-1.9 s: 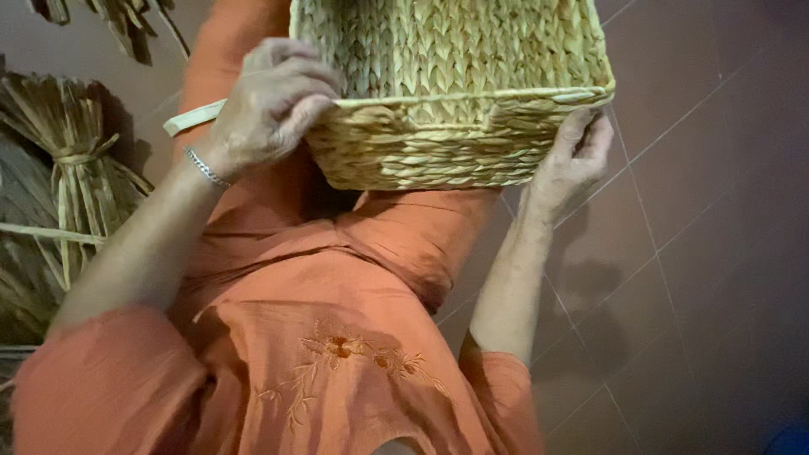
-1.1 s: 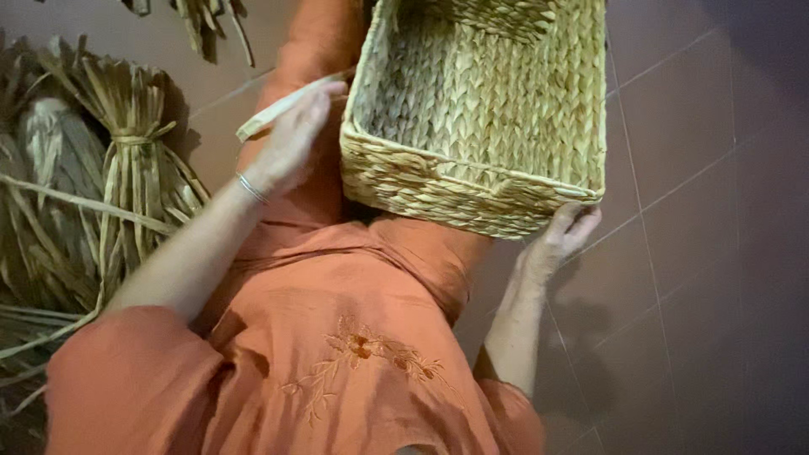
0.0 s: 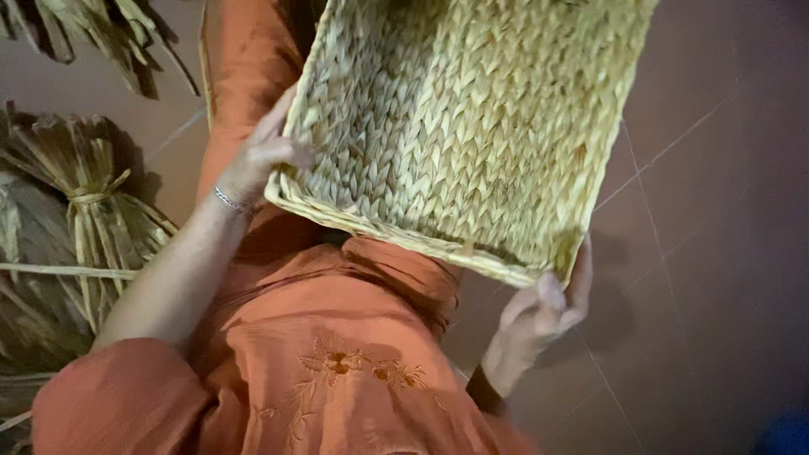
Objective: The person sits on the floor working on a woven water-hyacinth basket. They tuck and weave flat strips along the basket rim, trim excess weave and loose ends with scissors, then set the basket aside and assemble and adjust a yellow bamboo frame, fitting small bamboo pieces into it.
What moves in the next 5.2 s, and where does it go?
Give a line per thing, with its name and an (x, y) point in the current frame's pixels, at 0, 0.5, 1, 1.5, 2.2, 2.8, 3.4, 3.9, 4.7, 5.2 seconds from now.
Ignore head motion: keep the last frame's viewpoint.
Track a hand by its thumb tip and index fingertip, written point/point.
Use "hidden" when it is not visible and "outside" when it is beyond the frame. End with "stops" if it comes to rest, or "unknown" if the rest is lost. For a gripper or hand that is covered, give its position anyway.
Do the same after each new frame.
rectangular woven basket: (455, 126) (461, 127) (421, 150) (410, 157) (406, 163) (396, 160) (402, 160) (403, 158) (436, 141) (437, 138)
large black scissors: hidden hidden hidden hidden (434, 279) (541, 285) (430, 255) (424, 253) (408, 219) (393, 212)
left hand: (300, 157)/(320, 80) (297, 122)/(327, 27) (299, 109)/(316, 87) (396, 203)/(394, 187) (360, 188)/(358, 185) (377, 194)/(378, 190) (387, 201)/(387, 196) (400, 186)/(400, 182) (322, 150)/(326, 146) (326, 153)/(329, 145)
right hand: (543, 281)/(578, 226) (499, 259)/(537, 223) (455, 221)/(457, 214) (477, 281)/(480, 277) (429, 279)/(430, 281) (519, 304)/(525, 275) (426, 291)/(443, 255) (422, 278)/(433, 252) (406, 244)/(420, 215) (395, 242)/(404, 209)

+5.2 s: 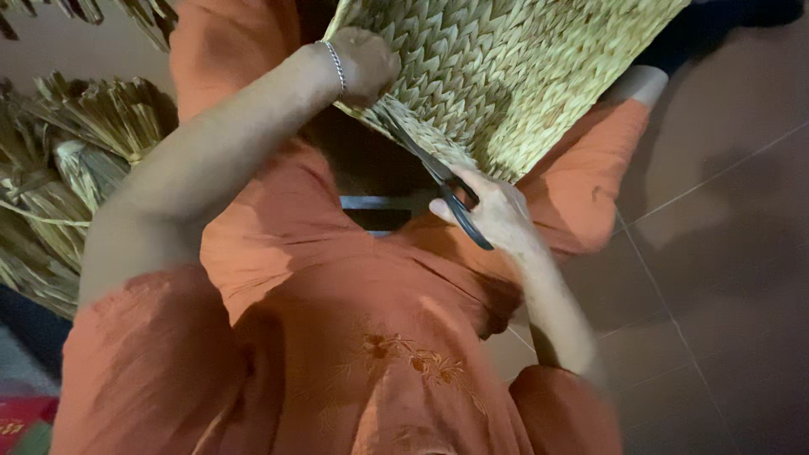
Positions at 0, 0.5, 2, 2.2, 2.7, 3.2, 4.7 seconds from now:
rectangular woven basket: (499, 70) (499, 66) (492, 40) (492, 40) (492, 40) (486, 63) (552, 10)
large black scissors: (436, 171) (424, 156) (454, 160) (435, 139) (436, 144) (636, 138) outside
left hand: (368, 91)/(372, 80) (369, 94)/(375, 92) (378, 102)/(383, 108) (379, 102)/(383, 111) (391, 118)/(396, 139) (370, 9)/outside (426, 74)/(402, 34)
right hand: (434, 208)/(452, 165) (418, 188)/(425, 155) (466, 184)/(463, 166) (445, 159)/(462, 167) (442, 162)/(455, 161) (602, 135)/(635, 124) (788, 38)/outside

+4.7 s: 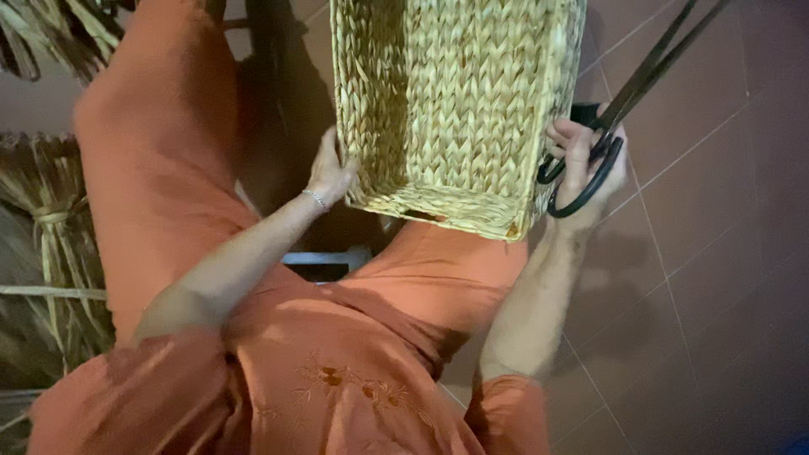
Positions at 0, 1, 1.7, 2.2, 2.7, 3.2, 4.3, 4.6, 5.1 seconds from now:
rectangular woven basket: (453, 107) (463, 127) (467, 125) (468, 131) (459, 141) (463, 145) (463, 145) (463, 145) (460, 157)
large black scissors: (617, 114) (385, 182) (360, 135) (356, 133) (387, 168) (379, 160) (381, 144) (384, 147) (507, 241)
left hand: (361, 147)/(341, 117) (357, 99)/(375, 75) (382, 78)/(386, 57) (383, 79)/(383, 55) (342, 102)/(319, 74) (363, 155)/(361, 139) (363, 158)/(362, 139) (362, 160)/(362, 141) (369, 177)/(358, 173)
right hand: (585, 131)/(608, 109) (382, 194)/(374, 200) (338, 147)/(363, 144) (339, 135)/(365, 126) (390, 145)/(374, 161) (376, 139)/(369, 156) (373, 129)/(382, 140) (378, 133)/(374, 149) (484, 256)/(497, 245)

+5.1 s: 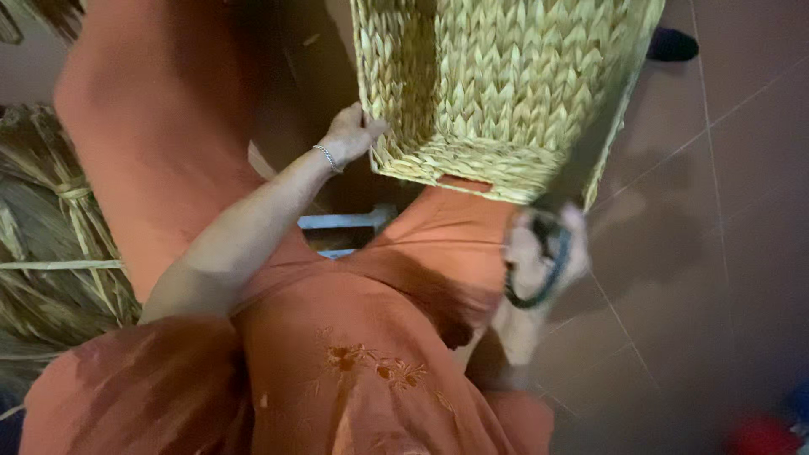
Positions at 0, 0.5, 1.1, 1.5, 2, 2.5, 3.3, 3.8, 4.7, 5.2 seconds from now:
rectangular woven basket: (499, 88) (488, 108) (503, 113) (423, 96) (439, 80) (443, 23) (493, 46) (487, 73) (512, 49) (444, 260)
large black scissors: (559, 202) (633, 190) (649, 185) (525, 191) (526, 178) (522, 149) (518, 169) (510, 169) (550, 194) (527, 260)
left hand: (390, 121)/(378, 115) (384, 116)/(375, 104) (376, 140)/(368, 141) (279, 76)/(255, 69) (304, 80)/(278, 61) (300, 71)/(265, 14) (323, 170)/(328, 156) (341, 146)/(352, 105) outside (394, 229)/(374, 227)
right hand: (529, 221)/(545, 207) (582, 202)/(633, 195) (593, 200)/(650, 191) (505, 202)/(525, 185) (509, 185)/(519, 174) (496, 151)/(520, 142) (508, 157)/(499, 151) (496, 158)/(479, 169) (546, 179)/(542, 172) (515, 264)/(511, 248)

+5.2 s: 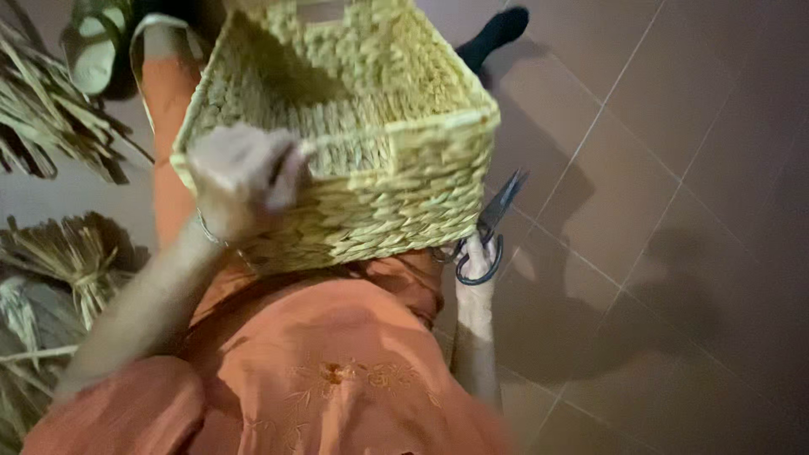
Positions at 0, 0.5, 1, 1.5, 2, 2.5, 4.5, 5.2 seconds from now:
rectangular woven basket: (341, 139) (340, 132) (342, 145) (395, 150) (367, 133) (364, 130) hidden (372, 65)
large black scissors: (487, 227) (535, 219) (524, 204) (525, 199) (515, 191) (512, 189) (390, 195) (280, 169)
left hand: (313, 151)/(298, 153) (314, 203)/(318, 186) (285, 195)/(305, 180) (210, 179)/(188, 143) (293, 247)/(241, 188) (227, 134)/(233, 125) unknown
right hand: (476, 232)/(471, 225) (506, 237)/(514, 232) (492, 220)/(501, 214) (498, 210)/(517, 197) (487, 211)/(509, 189) (481, 212)/(506, 188) (394, 212)/(392, 203) (288, 159)/(281, 185)

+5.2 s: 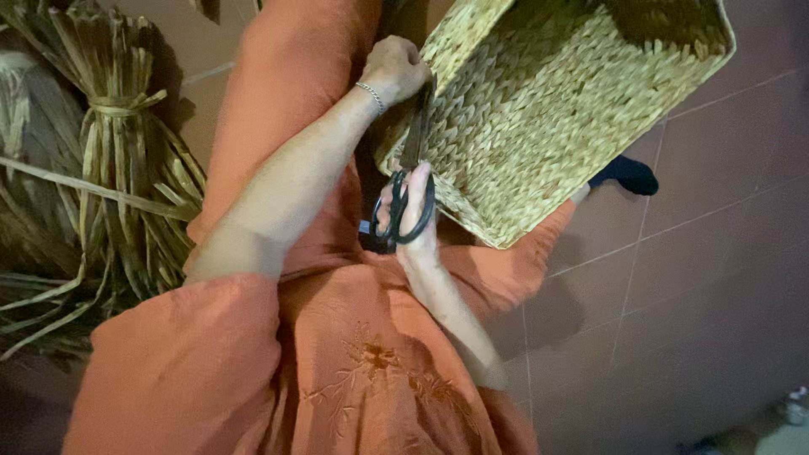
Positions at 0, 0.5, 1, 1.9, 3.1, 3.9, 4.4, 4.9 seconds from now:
rectangular woven basket: (550, 111) (557, 97) (554, 104) (527, 120) (551, 89) (551, 89) (551, 89) (527, 121)
large black scissors: (410, 164) (417, 133) (423, 175) (442, 202) (397, 163) (412, 121) (396, 184) (519, 243)
left hand: (427, 62)/(420, 62) (429, 63)/(427, 63) (458, 41)/(460, 32) (445, 45)/(434, 52) (413, 25)/(410, 25) outside outside (435, 92)/(423, 74)
right hand: (429, 171)/(394, 170) (423, 120)/(398, 138) (421, 197)/(405, 190) (440, 219)/(425, 202) (408, 175)/(379, 185) (422, 127)/(402, 140) (385, 204)/(386, 190) (494, 242)/(495, 248)

